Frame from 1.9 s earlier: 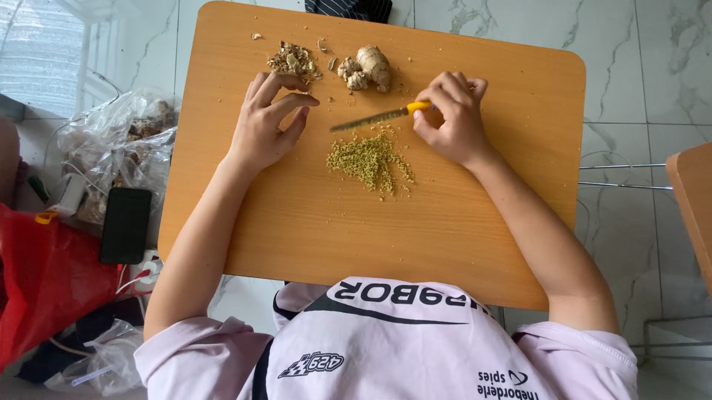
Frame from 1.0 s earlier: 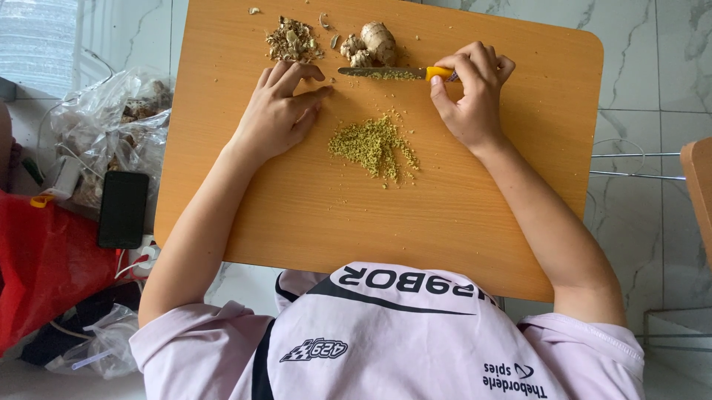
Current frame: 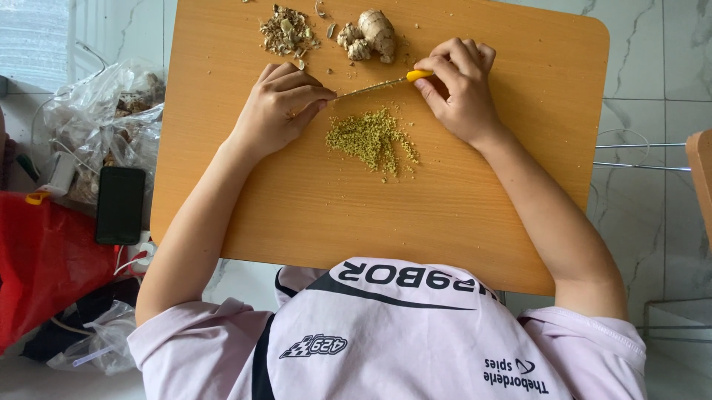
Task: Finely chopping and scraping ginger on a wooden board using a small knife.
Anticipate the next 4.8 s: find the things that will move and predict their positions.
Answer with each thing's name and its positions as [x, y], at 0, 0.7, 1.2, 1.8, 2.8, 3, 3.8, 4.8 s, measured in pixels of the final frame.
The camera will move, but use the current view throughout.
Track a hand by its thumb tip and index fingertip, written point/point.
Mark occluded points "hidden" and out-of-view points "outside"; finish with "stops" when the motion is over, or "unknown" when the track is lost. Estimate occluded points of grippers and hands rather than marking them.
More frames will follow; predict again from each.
small knife with yellow handle: [405, 78] [417, 72] [437, 69] [431, 74] [422, 74] [415, 85] [449, 62] [424, 80]
left hand: [327, 97]/[333, 99] [319, 87]/[323, 64] [332, 98]/[352, 79] [332, 90]/[336, 80] [305, 100]/[321, 98] [300, 81]/[301, 85] [286, 63]/[295, 64] [291, 71]/[303, 73]
right hand: [413, 79]/[419, 69] [429, 73]/[431, 69] [455, 72]/[455, 72] [448, 74]/[449, 76] [437, 73]/[434, 72] [430, 82]/[426, 82] [464, 63]/[462, 63] [436, 75]/[434, 75]

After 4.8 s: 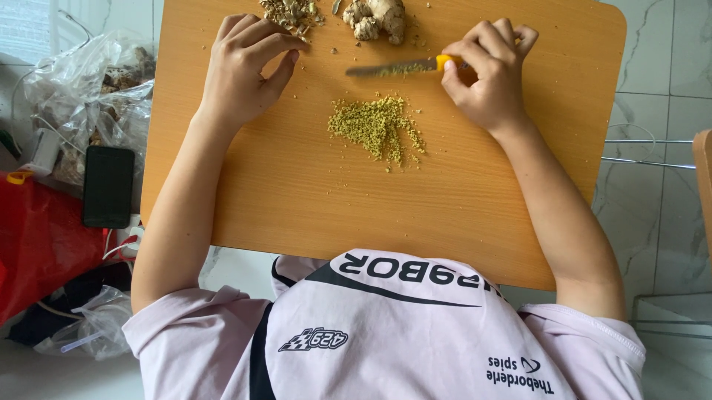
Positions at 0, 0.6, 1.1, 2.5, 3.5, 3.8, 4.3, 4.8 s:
small knife with yellow handle: [434, 63] [445, 64] [422, 57] [422, 76] [403, 84] [399, 79] [418, 67] [421, 75]
left hand: [293, 47]/[306, 51] [292, 48]/[305, 51] [294, 51]/[306, 51] [288, 46]/[306, 49] [326, 94]/[322, 95] [324, 86]/[316, 87] [297, 96]/[292, 91] [297, 65]/[317, 68]
right hand: [447, 59]/[445, 59] [459, 60]/[460, 61] [436, 55]/[434, 53] [435, 72]/[432, 72] [417, 81]/[415, 77] [412, 75]/[410, 72] [432, 63]/[429, 63] [432, 68]/[433, 70]

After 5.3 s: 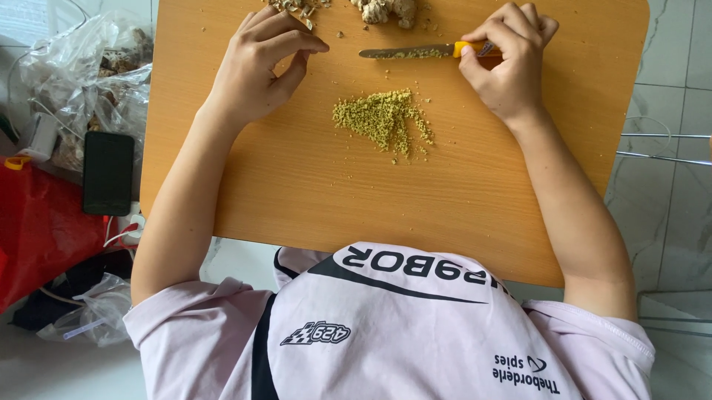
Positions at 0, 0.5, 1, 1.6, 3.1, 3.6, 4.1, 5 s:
small knife with yellow handle: [452, 50] [447, 44] [435, 65] [434, 62] [409, 54] [414, 71] [409, 49] [411, 60]
left hand: [299, 46]/[323, 50] [305, 44]/[322, 49] [304, 45]/[321, 50] [304, 46]/[321, 50] [312, 52]/[327, 52] [329, 87]/[333, 84] [318, 39]/[322, 45] [326, 62]/[328, 62]
right hand: [464, 48]/[466, 45] [462, 40]/[461, 40] [447, 59]/[448, 60] [449, 60]/[445, 57] [420, 50]/[417, 45] [425, 66]/[422, 64] [421, 46]/[419, 38] [422, 56]/[418, 49]

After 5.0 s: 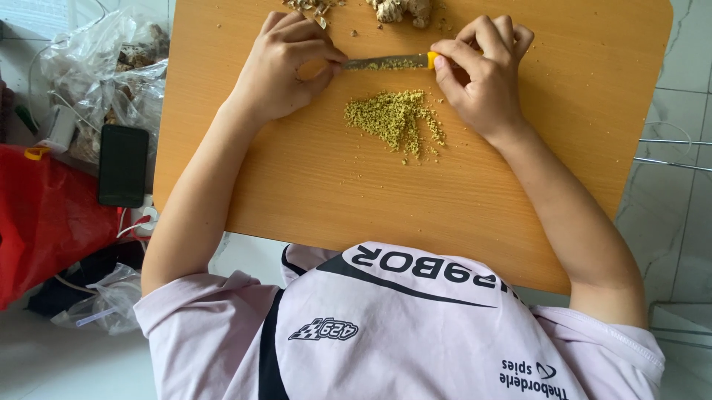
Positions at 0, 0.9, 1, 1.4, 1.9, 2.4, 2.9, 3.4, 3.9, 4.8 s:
small knife with yellow handle: [426, 60] [425, 80] [425, 79] [425, 81] [424, 78] [432, 67] [432, 60] [433, 60] [435, 60] [441, 62]
small scrap of ginger peel: hidden hidden hidden hidden [301, 7] [331, 29] hidden hidden hidden hidden
left hand: [340, 61]/[343, 60] [300, 13]/[317, 5] [303, 6]/[312, 10] [305, 10]/outside [303, 8]/[309, 4] [323, 21]/[333, 24] [435, 64]/[429, 67] [431, 58]/[428, 68] [428, 57]/[424, 72] [381, 64]/[392, 72]
right hand: [437, 56]/[434, 49] [436, 75]/[433, 73] [436, 74]/[432, 73] [435, 75]/[432, 73] [435, 74]/[433, 72] [446, 63]/[442, 58] [443, 64]/[439, 51] [443, 61]/[441, 47] [447, 57]/[443, 47] [453, 57]/[449, 52]

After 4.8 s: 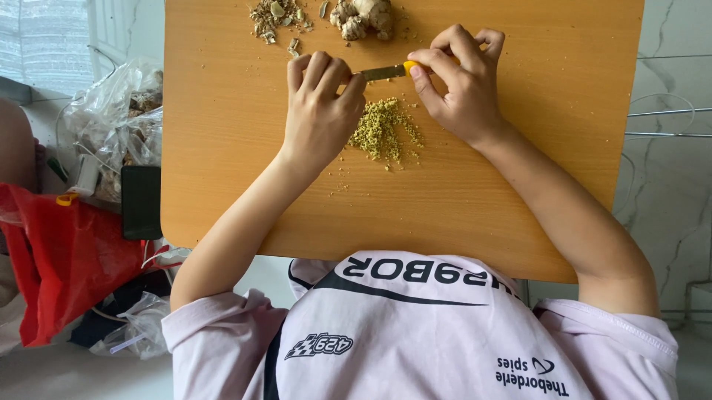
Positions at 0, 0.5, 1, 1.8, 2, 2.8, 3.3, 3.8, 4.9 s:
small knife with yellow handle: [403, 69] [402, 72] [399, 72] [394, 74] [391, 79] [384, 90] [383, 87] [390, 85] [433, 64]
small scrap of ginger peel: hidden hidden [346, 101] [328, 74] [340, 81] [370, 92] hidden hidden [352, 95]
left hand: [344, 79]/[355, 85] [317, 85]/[322, 93] [343, 94]/[344, 96] [322, 73]/[322, 79] [336, 82]/[332, 86] [371, 88]/[356, 95] [375, 79]/[365, 93] [369, 79]/[354, 92] [344, 86]/[328, 99]
right hand: [412, 63]/[409, 58] [414, 67]/[412, 62] [409, 71]/[410, 65] [404, 72]/[405, 67] [399, 80]/[400, 74] [396, 80]/[392, 84] [392, 83]/[392, 88] [410, 70]/[400, 82] [450, 64]/[443, 64]

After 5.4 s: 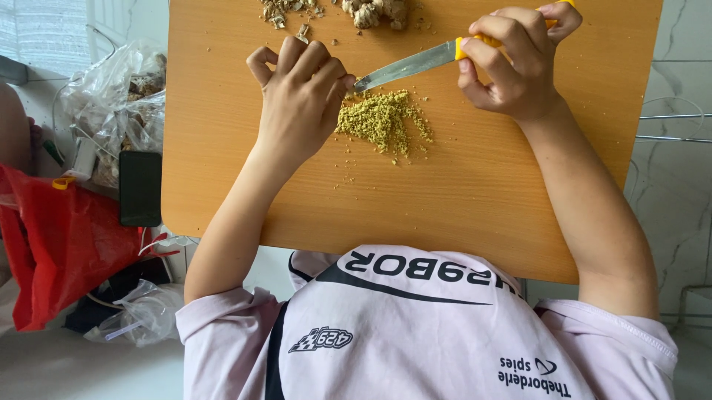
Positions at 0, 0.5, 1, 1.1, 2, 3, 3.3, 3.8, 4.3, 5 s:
small knife with yellow handle: [455, 50] [441, 60] [427, 65] [428, 64] [435, 62] [429, 67] [429, 66] [430, 66] [430, 65] [435, 61]
small scrap of ginger peel: [360, 84] [374, 81] [387, 80] [387, 79] [382, 80] [382, 81] [386, 84] [376, 85] [373, 81] [366, 82]
left hand: [341, 75]/[337, 84] [361, 77]/[360, 90] [381, 78]/[376, 86] [379, 77]/[373, 86] [370, 77]/[372, 86] [378, 84]/[375, 87] [383, 84]/[380, 86] [371, 80]/[368, 81] [368, 79]/[370, 79] [361, 72]/[359, 75]
right hand: [471, 51]/[468, 50] [456, 61]/[452, 58] [444, 67]/[440, 63] [443, 67]/[440, 63] [449, 65]/[447, 60] [443, 67]/[441, 65] [445, 68]/[441, 65] [445, 68]/[443, 65] [445, 67]/[443, 65] [449, 62]/[447, 58]

